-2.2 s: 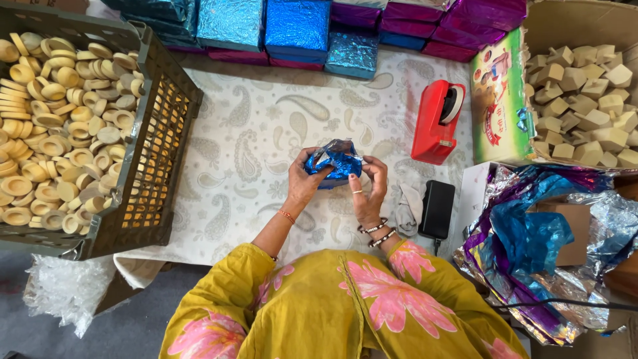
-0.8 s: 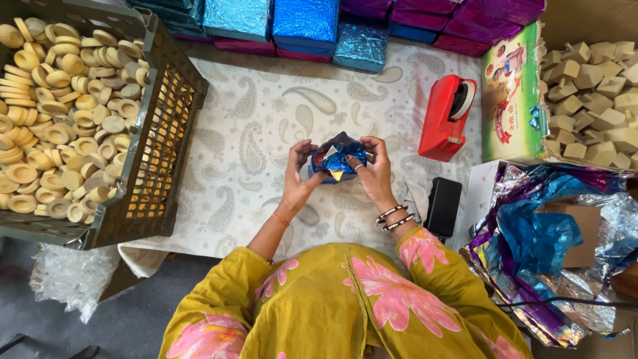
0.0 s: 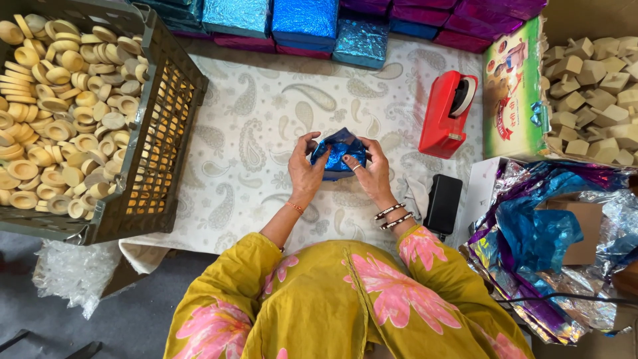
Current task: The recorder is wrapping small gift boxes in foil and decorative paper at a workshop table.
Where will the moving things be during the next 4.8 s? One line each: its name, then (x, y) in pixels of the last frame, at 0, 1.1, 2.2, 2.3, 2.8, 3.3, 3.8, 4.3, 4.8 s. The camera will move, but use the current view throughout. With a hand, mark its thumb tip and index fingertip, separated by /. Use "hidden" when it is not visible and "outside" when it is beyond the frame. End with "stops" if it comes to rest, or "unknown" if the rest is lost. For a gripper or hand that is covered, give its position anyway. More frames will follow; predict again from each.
left hand: (329, 150)/(318, 134) (314, 158)/(330, 153) (332, 170)/(307, 138) (329, 169)/(305, 144) (333, 150)/(316, 143) (333, 151)/(325, 142) (343, 164)/(329, 145) (341, 161)/(326, 144) (326, 162)/(313, 156)

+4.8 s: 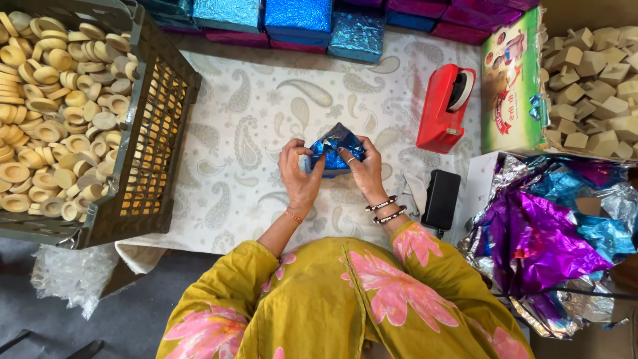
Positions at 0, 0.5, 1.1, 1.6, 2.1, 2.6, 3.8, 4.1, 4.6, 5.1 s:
left hand: (322, 159)/(308, 152) (326, 158)/(317, 154) (325, 151)/(315, 149) (320, 158)/(311, 153) (323, 160)/(319, 155) (323, 159)/(323, 152) (329, 157)/(323, 149) (330, 158)/(321, 148) (326, 165)/(332, 152) (331, 160)/(325, 142)
right hand: (341, 150)/(345, 142) (339, 150)/(346, 140) (335, 156)/(347, 140) (329, 159)/(345, 142) (330, 159)/(344, 143) (330, 158)/(345, 142) (341, 155)/(347, 136) (339, 155)/(343, 138) (343, 164)/(339, 158) (344, 161)/(352, 134)

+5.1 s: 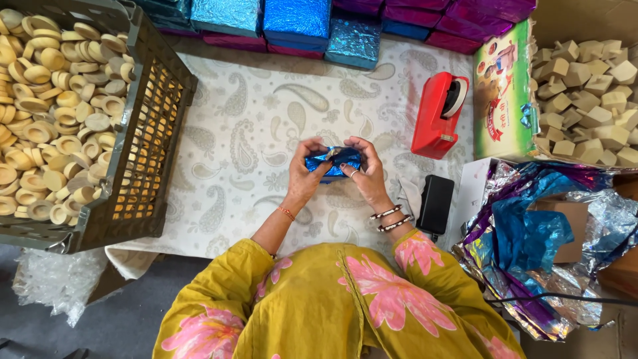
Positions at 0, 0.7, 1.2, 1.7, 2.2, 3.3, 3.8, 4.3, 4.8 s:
left hand: (330, 164)/(325, 146) (328, 167)/(332, 160) (325, 170)/(330, 168) (322, 172)/(326, 169) (322, 172)/(323, 164) (322, 168)/(322, 171) (321, 169)/(322, 168) (326, 175)/(325, 165) (325, 169)/(326, 162)
right hand: (344, 165)/(351, 139) (351, 172)/(340, 161) (346, 172)/(346, 166) (341, 175)/(343, 154) (343, 174)/(346, 154) (342, 178)/(341, 158) (341, 171)/(343, 160) (343, 171)/(345, 163) (350, 173)/(349, 153)

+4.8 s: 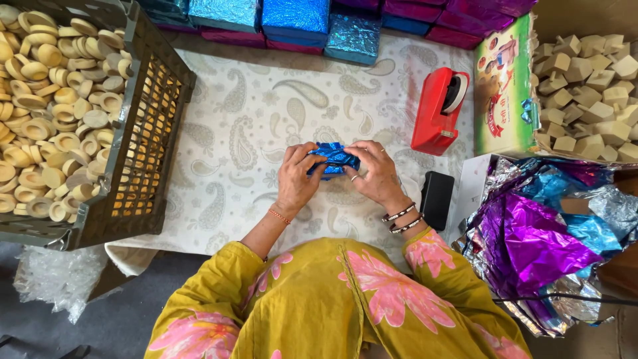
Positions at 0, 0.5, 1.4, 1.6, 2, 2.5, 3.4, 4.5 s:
left hand: (323, 166)/(323, 159) (321, 167)/(319, 164) (326, 172)/(321, 168) (325, 171)/(320, 168) (324, 170)/(319, 168) (327, 174)/(320, 169) (325, 178)/(322, 168) (311, 176)/(322, 166)
right hand: (347, 169)/(346, 150) (344, 167)/(346, 158) (351, 166)/(348, 163) (348, 169)/(347, 163) (345, 171)/(342, 155) (348, 170)/(343, 164) (352, 170)/(351, 150) (353, 168)/(349, 150)

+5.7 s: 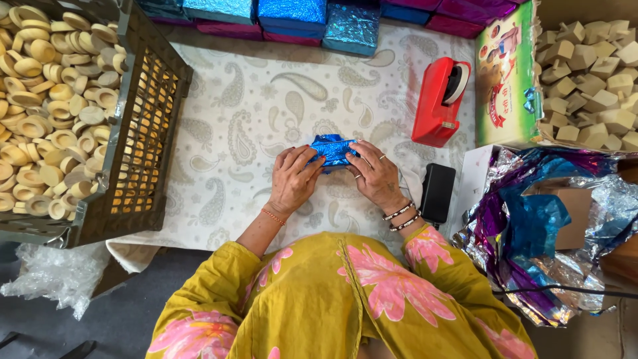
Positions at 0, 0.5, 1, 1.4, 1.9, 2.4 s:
right hand: (348, 168)/(348, 156) (353, 158)/(350, 150) (358, 162)/(351, 147) (471, 120)/(473, 118) (450, 114)/(451, 117) (455, 116)/(455, 115)

